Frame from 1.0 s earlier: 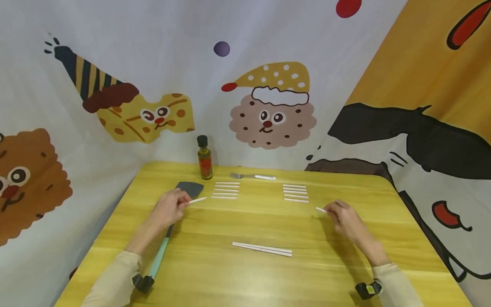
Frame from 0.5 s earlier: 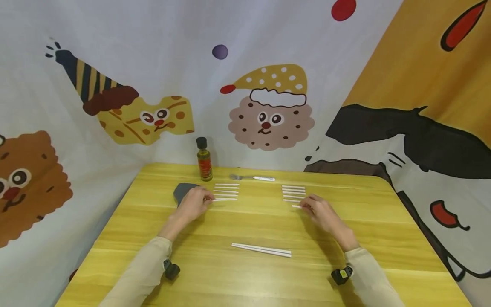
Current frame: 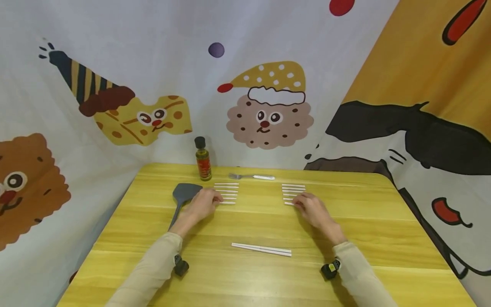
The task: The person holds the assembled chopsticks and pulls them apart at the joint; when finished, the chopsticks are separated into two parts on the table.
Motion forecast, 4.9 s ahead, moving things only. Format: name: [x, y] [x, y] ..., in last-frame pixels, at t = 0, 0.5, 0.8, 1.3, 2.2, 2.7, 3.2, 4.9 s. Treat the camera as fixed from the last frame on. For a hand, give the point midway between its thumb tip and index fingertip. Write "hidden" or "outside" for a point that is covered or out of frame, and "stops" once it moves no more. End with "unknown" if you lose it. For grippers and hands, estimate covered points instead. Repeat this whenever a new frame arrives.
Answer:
white chopstick tip half: [247, 245] [247, 245] [247, 245] [247, 245] [247, 245] [250, 246] [249, 247] [197, 203]
white chopstick handle half: [277, 249] [277, 249] [277, 249] [277, 249] [277, 249] [271, 248] [271, 248] [313, 205]
left hand: [221, 203] [222, 202] [223, 202] [223, 202] [238, 228] [250, 245] [251, 248] [195, 207]
right hand: [296, 204] [295, 204] [294, 204] [296, 203] [283, 228] [269, 248] [269, 248] [317, 207]

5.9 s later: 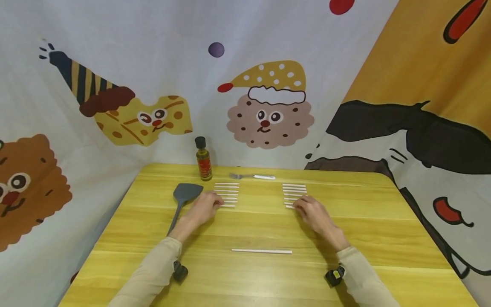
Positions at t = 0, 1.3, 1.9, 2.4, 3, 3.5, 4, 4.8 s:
white chopstick tip half: [247, 251] [247, 251] [247, 251] [246, 250] [247, 246] [247, 232] [237, 221] [223, 208]
white chopstick handle half: [278, 252] [278, 252] [278, 252] [272, 253] [271, 245] [272, 232] [335, 210] [296, 212]
left hand: [223, 206] [233, 216] [242, 241] [247, 253] [246, 248] [243, 232] unknown
right hand: [296, 208] [291, 214] [278, 245] [274, 253] [279, 247] [283, 233] [340, 213] [302, 212]

